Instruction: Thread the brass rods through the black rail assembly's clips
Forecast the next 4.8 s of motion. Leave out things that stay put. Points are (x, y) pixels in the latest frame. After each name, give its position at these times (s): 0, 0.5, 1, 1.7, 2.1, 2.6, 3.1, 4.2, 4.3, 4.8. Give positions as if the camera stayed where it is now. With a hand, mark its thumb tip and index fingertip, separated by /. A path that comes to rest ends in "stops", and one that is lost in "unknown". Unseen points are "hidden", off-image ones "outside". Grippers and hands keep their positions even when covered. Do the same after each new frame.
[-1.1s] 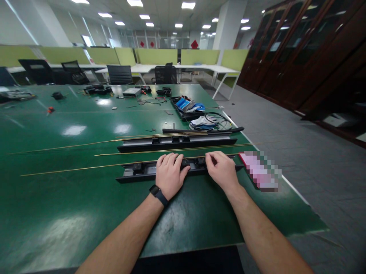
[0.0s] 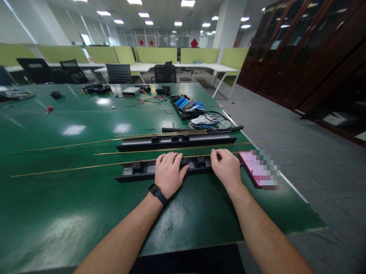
long thin brass rod: (128, 163) (121, 163) (123, 163) (117, 163) (114, 164) (112, 164) (109, 164) stops

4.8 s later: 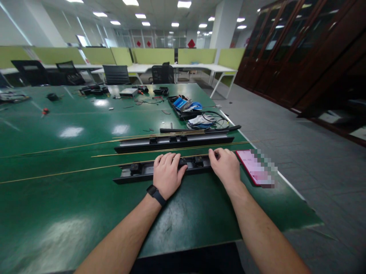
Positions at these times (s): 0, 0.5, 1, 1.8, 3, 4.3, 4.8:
long thin brass rod: (104, 167) (107, 167) (108, 166) (113, 165) (121, 164) (128, 164) (128, 163)

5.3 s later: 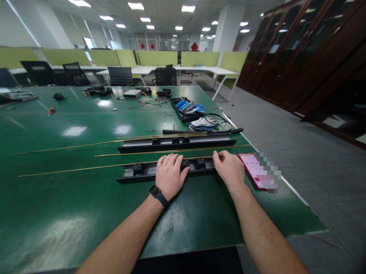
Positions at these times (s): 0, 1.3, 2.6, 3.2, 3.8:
right hand: (215, 152)/(216, 158) (209, 154)/(211, 158) (198, 164)/(200, 155) (237, 154)/(240, 150) (246, 173)/(257, 166)

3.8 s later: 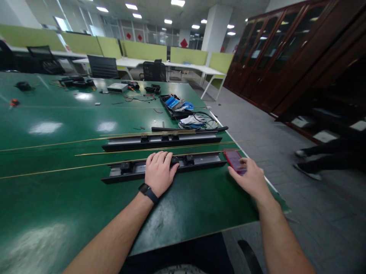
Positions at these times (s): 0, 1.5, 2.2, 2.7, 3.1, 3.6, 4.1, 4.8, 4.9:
long thin brass rod: (114, 163) (124, 161) (133, 160) (131, 160) (130, 161) (127, 161) (130, 161) (127, 161) (125, 161)
right hand: (230, 167)/(239, 160) (199, 151)/(198, 150) (203, 151)/(205, 154) (202, 151)/(205, 154) (202, 151)/(204, 154) (199, 153)/(200, 154) (199, 153)/(202, 154) (197, 154)/(198, 154) (197, 154)/(197, 153)

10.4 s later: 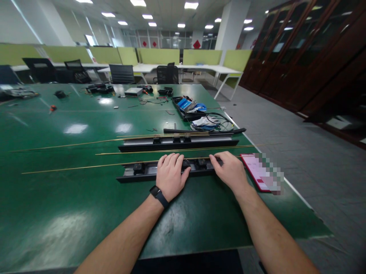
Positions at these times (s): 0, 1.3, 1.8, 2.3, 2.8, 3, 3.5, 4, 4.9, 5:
long thin brass rod: (138, 162) (145, 162) (147, 161) (150, 161) (152, 161) (153, 162) (156, 161) (160, 160) (163, 160) (164, 160)

